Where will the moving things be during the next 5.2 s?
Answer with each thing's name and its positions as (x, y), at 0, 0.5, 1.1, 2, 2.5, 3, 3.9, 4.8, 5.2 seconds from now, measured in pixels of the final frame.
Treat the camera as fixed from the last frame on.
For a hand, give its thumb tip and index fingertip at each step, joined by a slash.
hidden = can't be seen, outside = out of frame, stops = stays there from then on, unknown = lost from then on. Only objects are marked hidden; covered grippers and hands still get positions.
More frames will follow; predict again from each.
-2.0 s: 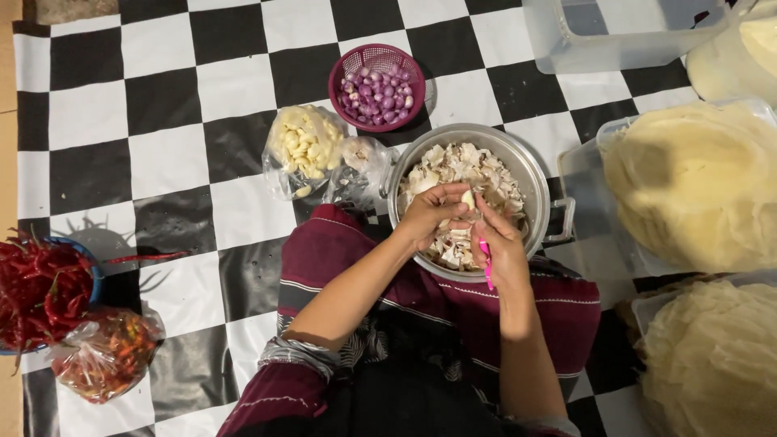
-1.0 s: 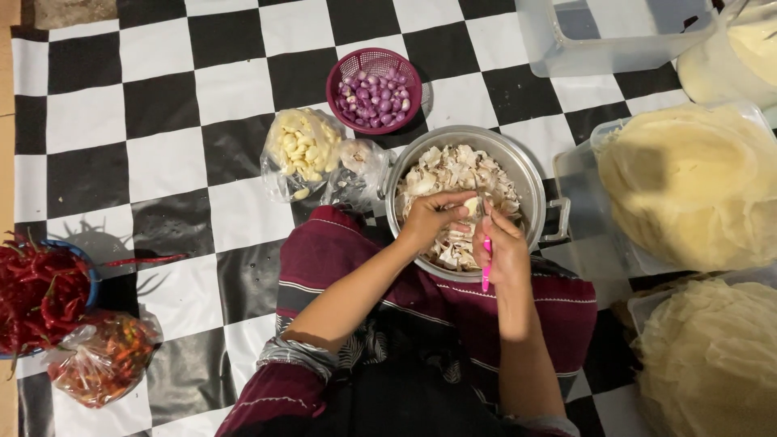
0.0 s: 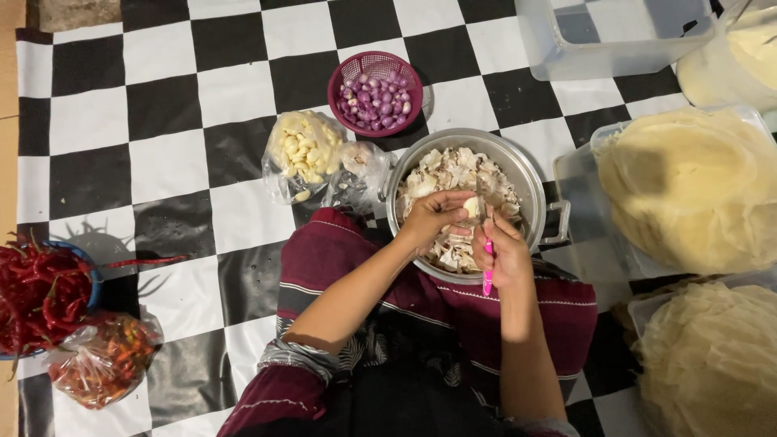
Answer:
small knife with pink handle: (488, 244) (483, 244) (489, 246) (483, 247) (484, 247) (484, 246) (505, 236) (492, 239) (491, 235)
left hand: (469, 211)/(472, 191) (465, 205)/(470, 188) (460, 203)/(462, 185) (467, 207)/(467, 192) (468, 208)/(468, 194) (465, 207)/(469, 191) (337, 147)/(331, 134) (452, 171)/(464, 178) (459, 185)/(462, 176)
right hand: (488, 222)/(484, 202) (485, 223)/(482, 202) (490, 223)/(492, 202) (484, 225)/(480, 202) (485, 223)/(480, 203) (483, 223)/(477, 202) (513, 217)/(512, 196) (494, 218)/(490, 215) (491, 217)/(490, 198)

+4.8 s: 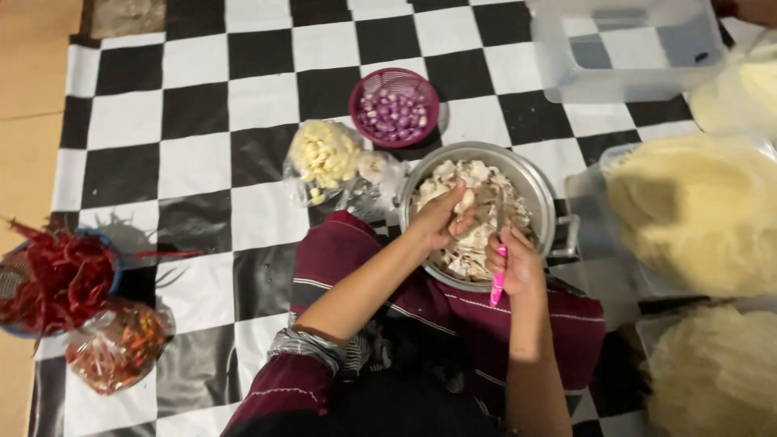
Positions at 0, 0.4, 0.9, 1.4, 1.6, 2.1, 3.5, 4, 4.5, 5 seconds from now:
small knife with pink handle: (501, 250) (501, 246) (500, 251) (506, 248) (501, 252) (497, 254) (498, 254) (526, 253) (508, 254) (486, 245)
garlic clove: (465, 200) (473, 207) (479, 212) (477, 209) (478, 210) (477, 210) (486, 222) (476, 223) (478, 208) (478, 204)
left hand: (465, 182)/(477, 190) (472, 195)/(474, 188) (476, 213)/(482, 199) (484, 214)/(480, 187) (479, 218)/(479, 198) (477, 216)/(479, 199) (478, 215)/(489, 208) (471, 215)/(481, 211) (476, 221)/(479, 195) (467, 218)/(477, 192)
right hand: (504, 230)/(500, 227) (502, 229)/(501, 211) (503, 229)/(502, 210) (509, 230)/(506, 216) (500, 234)/(499, 213) (498, 234)/(498, 212) (499, 230)/(496, 234) (536, 227)/(532, 226) (506, 234)/(503, 220) (485, 241)/(490, 213)

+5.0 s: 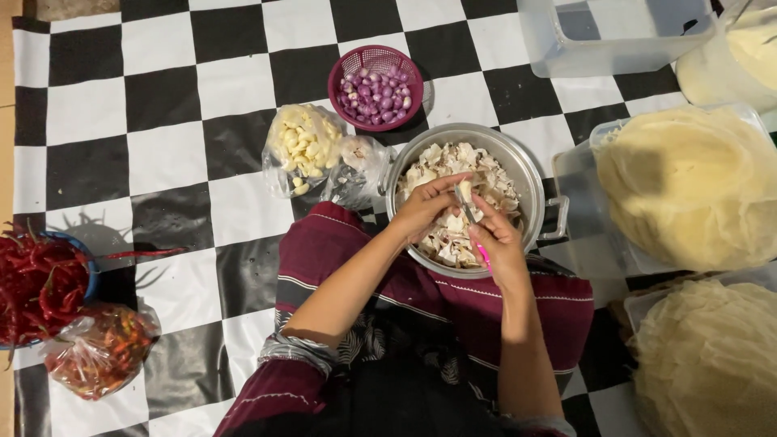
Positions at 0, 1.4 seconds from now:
small knife with pink handle: (475, 232) (489, 241)

